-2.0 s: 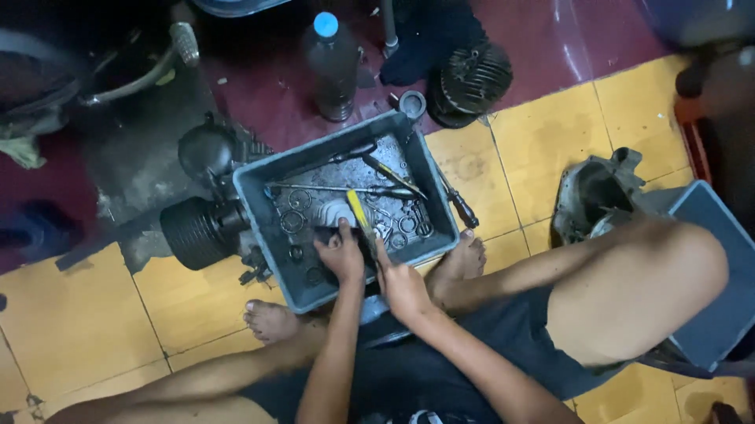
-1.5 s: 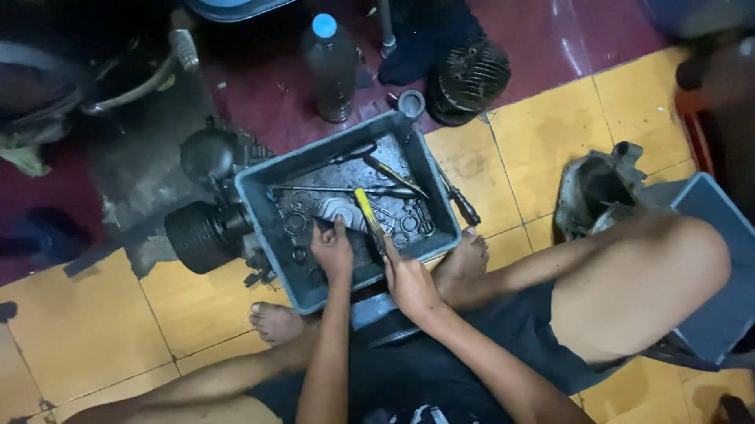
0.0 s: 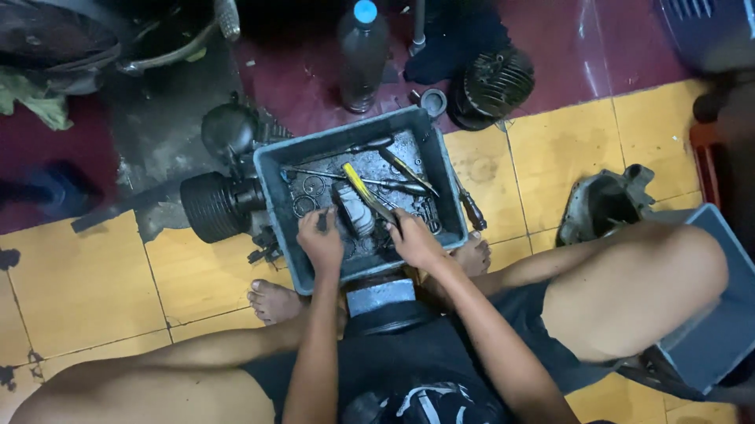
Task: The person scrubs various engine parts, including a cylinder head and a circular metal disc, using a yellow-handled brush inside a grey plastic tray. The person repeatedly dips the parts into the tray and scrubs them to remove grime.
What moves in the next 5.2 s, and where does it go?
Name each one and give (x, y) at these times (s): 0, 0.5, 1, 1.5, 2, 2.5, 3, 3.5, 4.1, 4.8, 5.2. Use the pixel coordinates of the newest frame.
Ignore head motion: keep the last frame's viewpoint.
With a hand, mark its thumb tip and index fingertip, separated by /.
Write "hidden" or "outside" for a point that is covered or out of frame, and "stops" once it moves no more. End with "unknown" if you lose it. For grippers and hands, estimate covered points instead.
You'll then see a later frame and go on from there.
yellow and black wire brush: (370, 198) (367, 202) (353, 193) (378, 204) (370, 197) (364, 181) (375, 210) (353, 224) (357, 210) (352, 217) (348, 221)
round finned cylinder head: (350, 211) (356, 217) (355, 214) (355, 213) (355, 213) (354, 203) (342, 205) (317, 205) (327, 204) (354, 204) (356, 207)
left hand: (330, 211)/(331, 215) (353, 211)/(343, 205) (353, 208)/(344, 201) (351, 204)/(344, 198) (353, 208)/(345, 199) (363, 212)/(351, 201) (336, 201)/(327, 194) (303, 200)/(301, 197) (345, 212)/(322, 206) (359, 229)/(331, 229) (356, 232)/(355, 238)
right hand: (387, 230)/(386, 219) (385, 216)/(382, 205) (377, 204)/(371, 193) (395, 221)/(394, 211) (375, 216)/(385, 218) (374, 188)/(373, 187) (385, 235)/(383, 222) (363, 247)/(365, 242) (365, 225)/(363, 221) (359, 232)/(358, 230) (359, 237)/(362, 236)

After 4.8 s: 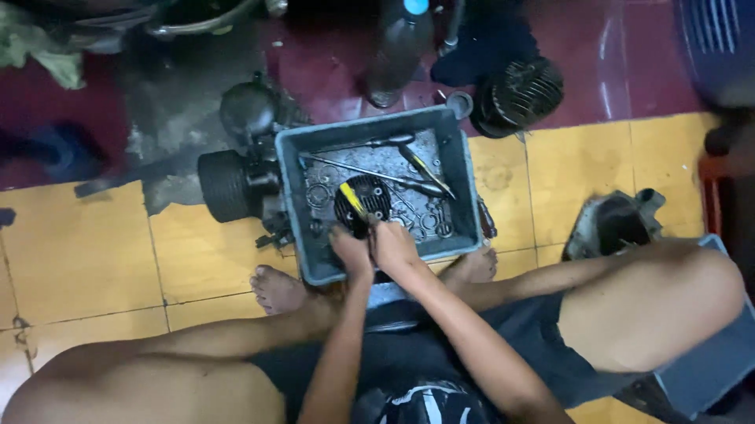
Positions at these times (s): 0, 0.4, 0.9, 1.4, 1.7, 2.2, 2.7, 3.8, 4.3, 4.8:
yellow and black wire brush: (365, 216) (359, 219) (368, 213) (358, 212) (358, 215) (370, 200) (370, 199) (391, 250) (374, 226) (385, 208)
left hand: (365, 229)/(337, 226) (361, 232)/(360, 237) (361, 228)/(350, 232) (344, 218)/(340, 222) (351, 236)/(337, 223) (356, 225)/(340, 220) (368, 236)/(337, 207) (351, 215)/(342, 209) (344, 207)/(339, 203) (370, 233)/(352, 201)
right hand: (371, 232)/(369, 229) (369, 236)/(371, 236) (382, 233)/(379, 230) (364, 236)/(366, 234) (367, 231)/(370, 234) (379, 216)/(380, 214) (382, 215)/(382, 218) (414, 284)/(402, 258) (389, 257)/(382, 232) (390, 227)/(390, 224)

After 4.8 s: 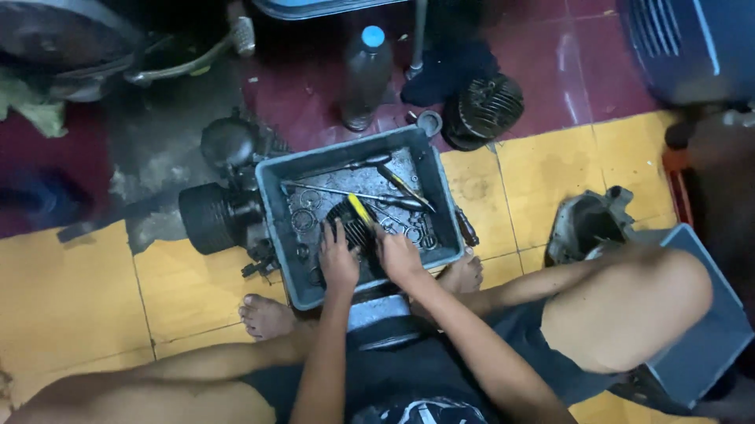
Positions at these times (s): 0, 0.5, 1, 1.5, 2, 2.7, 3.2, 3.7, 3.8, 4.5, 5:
yellow and black wire brush: (370, 224) (385, 232) (384, 240) (380, 222) (386, 232) (382, 240) (383, 246) (369, 252) (369, 247) (378, 236) (363, 233)
left hand: (357, 248)/(338, 219) (353, 243)/(335, 215) (340, 239)/(328, 213) (338, 242)/(328, 213) (336, 242)/(327, 213) (339, 243)/(329, 215) (341, 242)/(326, 217) (335, 244)/(326, 227) (332, 244)/(326, 226) (309, 223)/(291, 219) (326, 223)/(315, 218)
right hand: (376, 241)/(376, 238) (393, 249)/(399, 253) (398, 249)/(392, 247) (380, 242)/(382, 241) (401, 237)/(396, 237) (392, 252)/(389, 250) (393, 257)/(390, 251) (373, 257)/(370, 257) (374, 250)/(371, 252) (403, 243)/(401, 241) (360, 232)/(363, 227)

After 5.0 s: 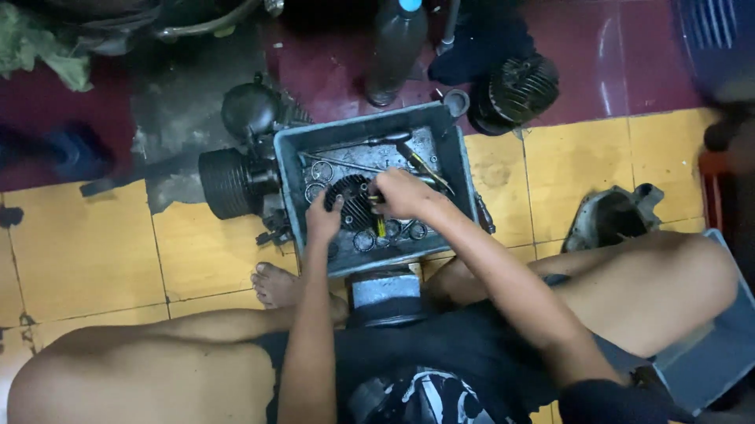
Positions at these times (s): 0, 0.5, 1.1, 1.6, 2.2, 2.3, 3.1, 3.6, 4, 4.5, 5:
yellow and black wire brush: (379, 210) (361, 214) (368, 219) (351, 200) (352, 221) (349, 215) (344, 208) (339, 217) (343, 206) (402, 225) (380, 208)
left hand: (341, 198)/(331, 192) (342, 207)/(331, 197) (337, 203)/(331, 196) (336, 202)/(335, 197) (320, 203)/(333, 205) (316, 202)/(328, 204) (303, 196)/(316, 209) (299, 188)/(321, 205) (294, 194)/(315, 206) (316, 192)/(317, 198) (367, 220)/(328, 196)
right hand: (375, 208)/(379, 203) (352, 203)/(344, 196) (351, 211)/(346, 198) (333, 188)/(330, 177) (330, 215)/(328, 197) (332, 203)/(327, 186) (331, 187)/(333, 177) (322, 204)/(318, 191) (336, 172)/(358, 153) (413, 222)/(402, 203) (397, 230)/(389, 220)

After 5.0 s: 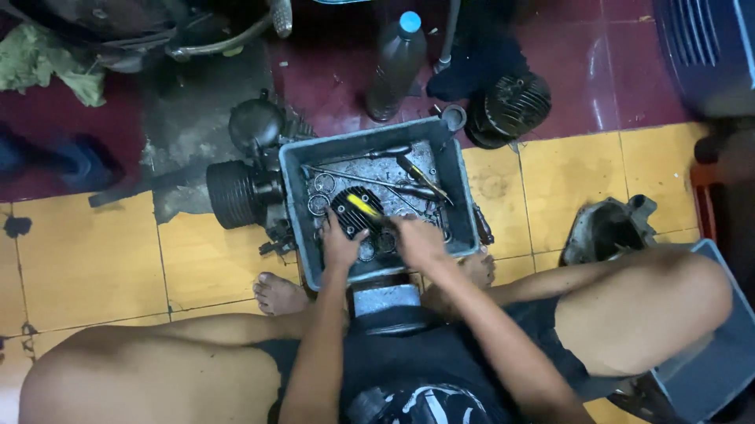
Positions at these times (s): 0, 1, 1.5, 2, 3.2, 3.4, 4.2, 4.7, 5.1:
yellow and black wire brush: (380, 218) (368, 199) (366, 213) (360, 244) (357, 242) (350, 226) (392, 219) (427, 201) (421, 222)
left hand: (367, 230)/(329, 207) (363, 230)/(338, 197) (362, 231)/(324, 213) (332, 219)/(330, 222) (312, 191)/(307, 196) (307, 188)/(308, 194) (370, 221)/(340, 199) (394, 232)/(369, 187) (390, 222)/(363, 183)
right hand: (397, 240)/(389, 230) (376, 217)/(375, 212) (377, 233)/(377, 232) (380, 273)/(369, 256) (369, 263)/(358, 250) (364, 245)/(354, 233) (402, 246)/(400, 234) (439, 221)/(440, 209) (428, 229)/(431, 224)

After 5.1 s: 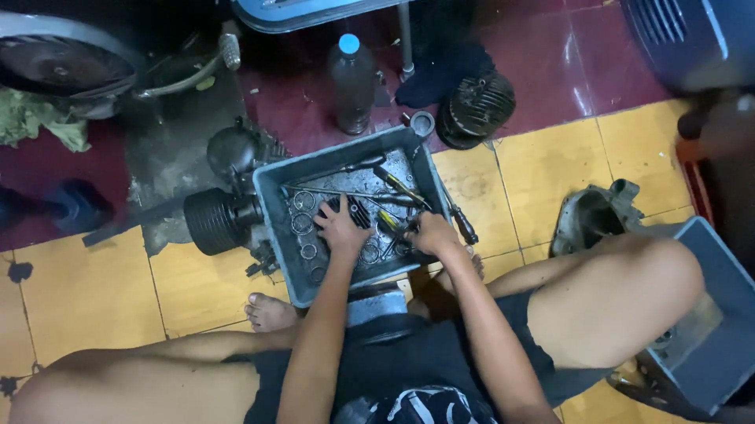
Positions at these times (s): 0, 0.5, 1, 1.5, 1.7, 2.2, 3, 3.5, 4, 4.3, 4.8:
yellow and black wire brush: (400, 228) (389, 225) (370, 215) (347, 210) (355, 207) (365, 209) (353, 234) (340, 225) (337, 212) (338, 214) (327, 235)
round finned cylinder head: (347, 218) (340, 228) (330, 232) (318, 234) (334, 235) (328, 234) (337, 231) (333, 235) (333, 231) (333, 234) (345, 234)
left hand: (373, 231)/(342, 196) (366, 240)/(329, 206) (347, 254)/(310, 216) (343, 246)/(298, 212) (355, 247)/(322, 215) (343, 245)/(325, 219) (352, 250)/(318, 220) (349, 246)/(314, 221) (346, 246)/(316, 224) (347, 248)/(323, 225) (335, 242)/(320, 230)
right hand: (407, 235)/(411, 229) (404, 230)/(407, 222) (377, 222)/(374, 225) (345, 224)/(340, 225) (358, 223)/(356, 221) (380, 231)/(378, 220) (374, 260)/(366, 243) (356, 250)/(350, 236) (350, 236)/(349, 224) (349, 235)/(351, 235) (339, 265)/(335, 240)

